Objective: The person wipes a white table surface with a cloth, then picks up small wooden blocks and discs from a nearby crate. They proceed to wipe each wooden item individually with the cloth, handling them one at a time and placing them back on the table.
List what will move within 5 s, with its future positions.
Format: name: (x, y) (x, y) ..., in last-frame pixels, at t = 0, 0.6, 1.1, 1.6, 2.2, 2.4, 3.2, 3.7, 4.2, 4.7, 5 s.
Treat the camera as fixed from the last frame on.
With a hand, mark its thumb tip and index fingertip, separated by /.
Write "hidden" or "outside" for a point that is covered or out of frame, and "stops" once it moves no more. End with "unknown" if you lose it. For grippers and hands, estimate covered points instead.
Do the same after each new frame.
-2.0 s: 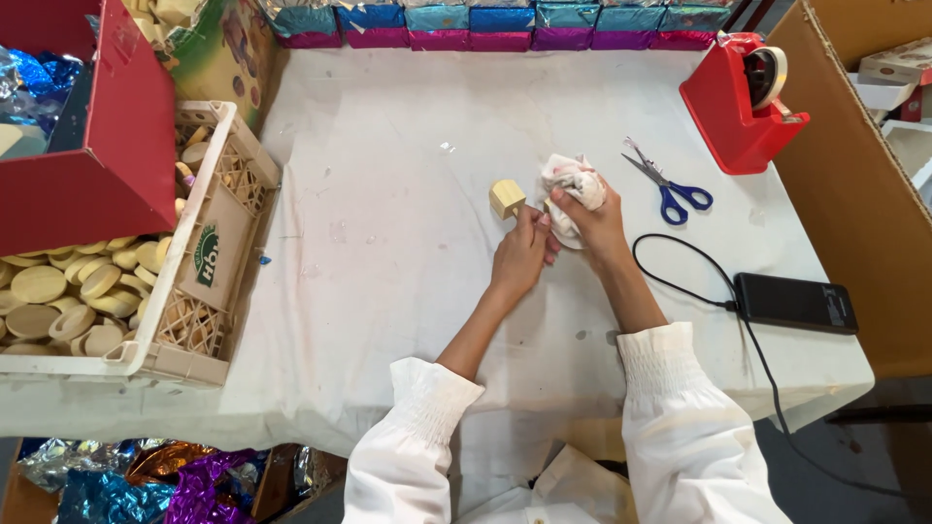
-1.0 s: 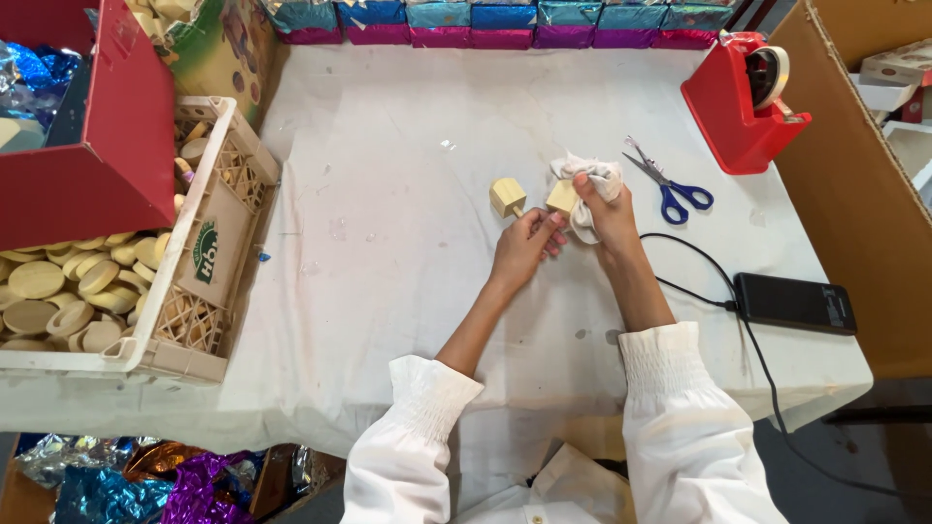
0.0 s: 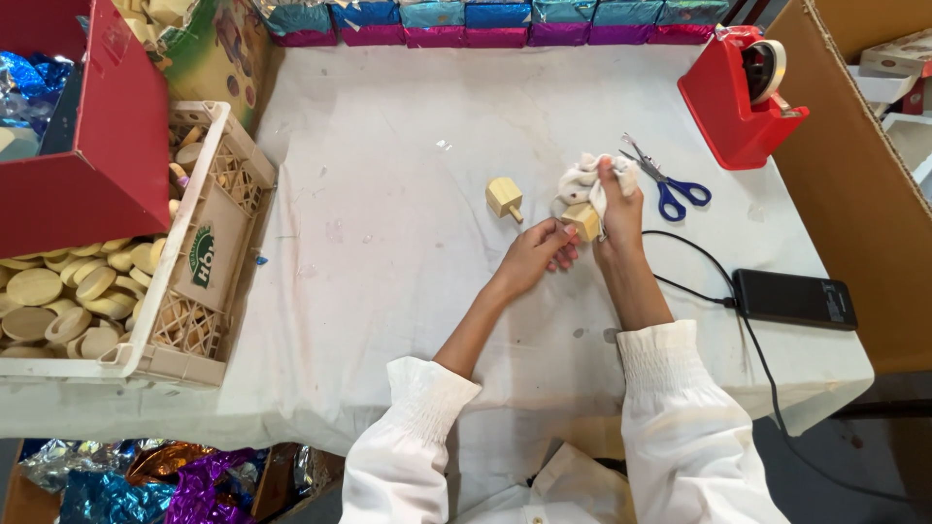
white cloth: (590, 180) (582, 189) (618, 199) (612, 200) (609, 200) (607, 200) (606, 201) (611, 204) (603, 207) stops
wooden block with a stem: (580, 221) (567, 213) (550, 183) (501, 178) (503, 179) (506, 179) (502, 180) (514, 177) stops
left hand: (570, 228)/(573, 246) (569, 233)/(569, 235) (525, 194)/(529, 205) (486, 188)/(481, 198) (484, 185)/(480, 188) (486, 186)/(484, 190) (480, 180)/(475, 186) (435, 172)/(438, 172) (122, 273)/(115, 280) (114, 292)/(78, 298) (68, 283)/(70, 265)
right hand: (607, 160)/(595, 163) (585, 170)/(581, 178) (642, 158)/(637, 166) (632, 162)/(633, 168) (627, 162)/(629, 168) (626, 162)/(627, 169) (626, 162)/(626, 168) (632, 165)/(632, 166) (628, 166)/(623, 169) stops

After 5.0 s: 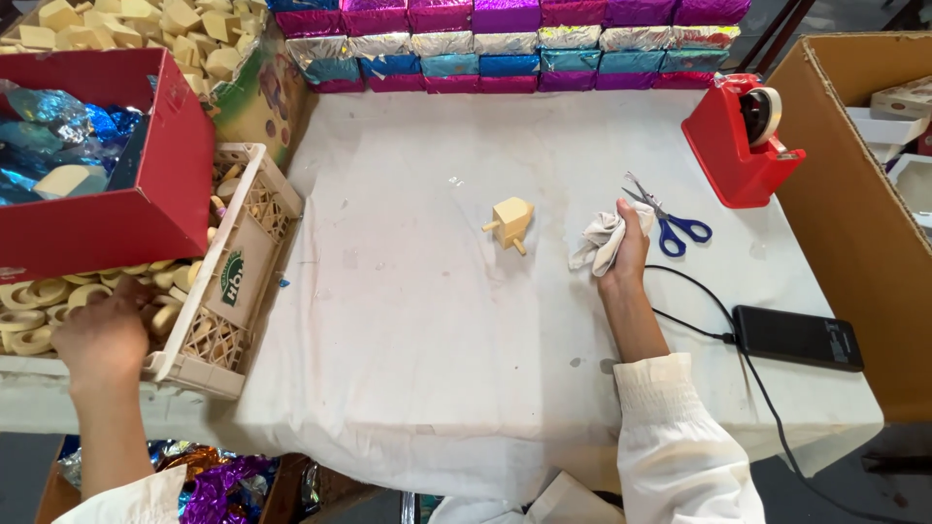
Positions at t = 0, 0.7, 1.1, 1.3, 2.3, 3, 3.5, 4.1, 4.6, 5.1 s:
white cloth: (603, 240) (603, 237) (603, 235) (597, 223) (601, 226) (578, 216) (591, 214) (583, 213) (588, 212) (575, 208)
round wooden disc: hidden hidden (285, 263) (556, 221) (542, 234) hidden hidden (569, 217) hidden hidden
left hand: (123, 301)/(126, 286) (149, 299)/(118, 297) (307, 280)/(274, 262) (565, 242)/(550, 200) (544, 219)/(549, 241) (564, 240)/(561, 213) (594, 255)/(582, 238) (573, 228)/(563, 226) (571, 227)/(562, 227) (557, 235)/(554, 222)
right hand: (623, 201)/(620, 206) (625, 198)/(617, 203) (624, 195)/(611, 204) (642, 197)/(603, 191) (616, 196)/(610, 196) (580, 206)/(574, 191) (613, 197)/(591, 194) (586, 203)/(584, 193) (582, 205)/(591, 187) (574, 210)/(570, 194)

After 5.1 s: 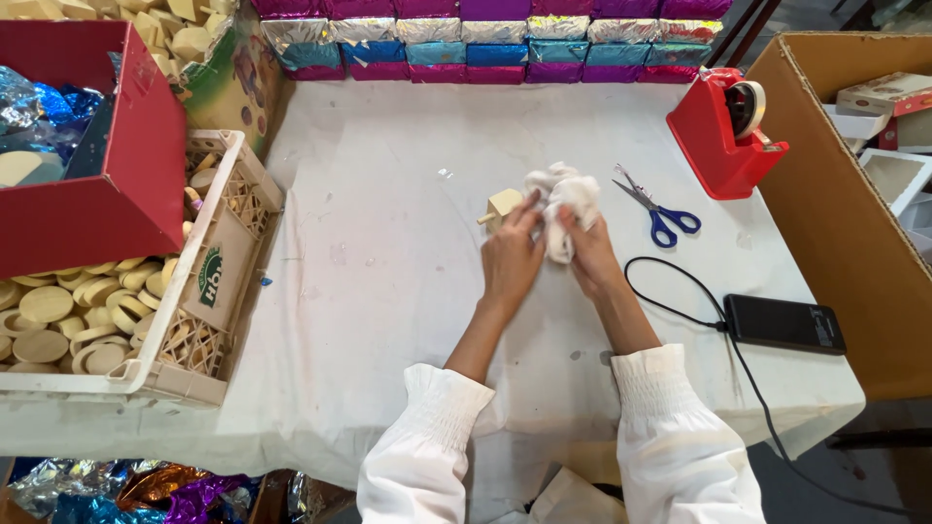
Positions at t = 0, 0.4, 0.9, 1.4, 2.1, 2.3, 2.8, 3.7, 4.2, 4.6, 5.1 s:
left hand: (548, 231)/(543, 218) (553, 232)/(543, 226) (550, 230)/(540, 194) (555, 230)/(546, 199) (557, 237)/(548, 206) (554, 236)/(545, 208) (554, 239)/(546, 209) (551, 229)/(539, 200) (551, 238)/(540, 215) (551, 230)/(539, 201) (552, 225)/(535, 199)
right hand: (565, 206)/(560, 189) (553, 215)/(559, 200) (555, 219)/(559, 198) (561, 209)/(563, 194) (558, 213)/(563, 199) (560, 215)/(560, 196) (556, 216)/(562, 199) (570, 208)/(561, 197) (550, 219)/(557, 199) (557, 215)/(553, 200) (569, 203)/(558, 197)

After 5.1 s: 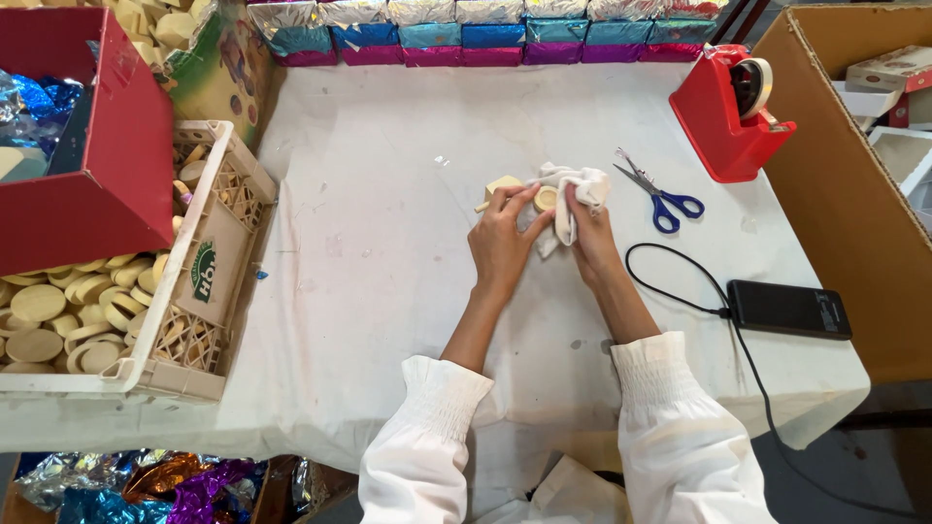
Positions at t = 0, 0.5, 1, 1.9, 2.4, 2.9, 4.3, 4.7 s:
white cloth: (572, 198) (572, 203) (574, 208) (561, 233) (551, 235) (569, 227) (562, 221) (591, 217)
left hand: (553, 212)/(536, 186) (557, 224)/(544, 200) (557, 207)/(534, 182) (556, 218)/(537, 195) (560, 217)/(545, 196) (558, 216)/(537, 190) (539, 210)/(534, 198) (570, 220)/(521, 166)
right hand: (571, 189)/(559, 183) (557, 201)/(562, 185) (600, 186)/(578, 179) (555, 198)/(547, 188) (572, 190)/(544, 190) (595, 182)/(567, 181) (556, 211)/(560, 197) (589, 183)/(591, 183)

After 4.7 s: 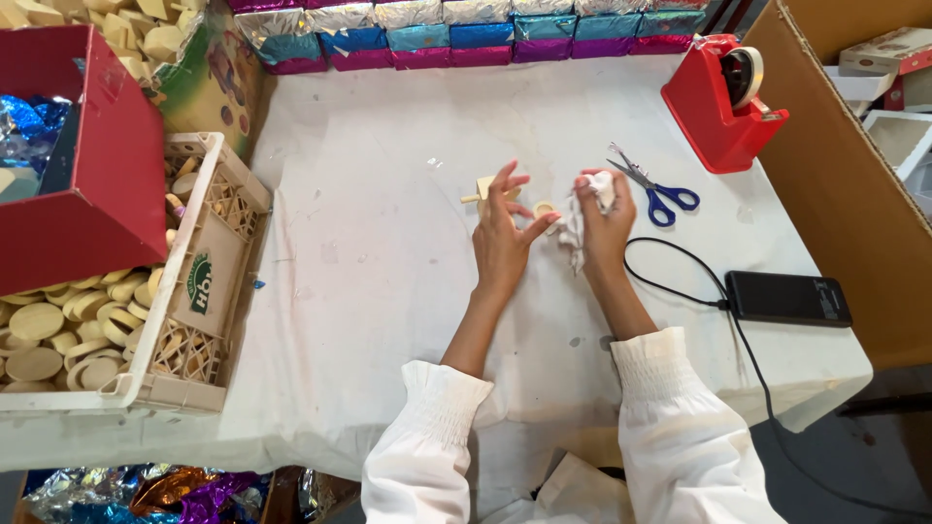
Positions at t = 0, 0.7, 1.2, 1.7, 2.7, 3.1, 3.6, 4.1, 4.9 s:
white cloth: (585, 211) (570, 228) (554, 226) (560, 220) (554, 221) (557, 224) (554, 230) (560, 223) (566, 224)
round wooden disc: hidden (556, 187) (550, 194) (545, 195) (537, 190) (541, 190) stops
left hand: (564, 215)/(513, 163) (549, 213)/(540, 177) (547, 218)/(542, 177) (545, 218)/(542, 173) (547, 207)/(526, 175) (548, 208)/(536, 168) (551, 212)/(531, 183) stops
right hand: (582, 177)/(584, 177) (577, 185)/(558, 178) (575, 178)/(546, 178) (556, 188)/(551, 185) (573, 174)/(537, 180) (559, 185)/(547, 184) (556, 187)/(538, 178) (583, 173)/(559, 181) (578, 178)/(566, 182)

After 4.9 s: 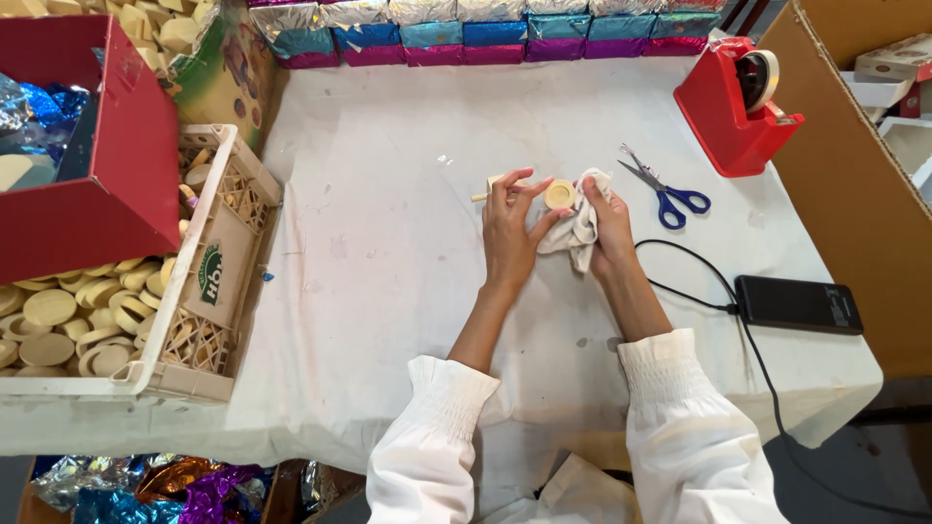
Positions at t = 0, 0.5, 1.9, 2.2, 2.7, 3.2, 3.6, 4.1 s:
white cloth: (578, 226) (571, 222) (620, 207) (641, 199) (598, 233) (586, 239) stops
round wooden disc: (559, 194) (556, 201) (558, 202) (553, 215) (555, 213) stops
left hand: (567, 211)/(549, 179) (564, 220)/(553, 184) (562, 220)/(555, 188) (551, 227)/(546, 195) (554, 237)/(548, 225) (543, 236)/(536, 238) (540, 226)/(535, 235) (542, 227)/(538, 229)
right hand: (592, 179)/(579, 184) (573, 184)/(563, 187) (649, 180)/(651, 161) (666, 190)/(667, 166) (588, 190)/(594, 201) (563, 230)/(562, 217) stops

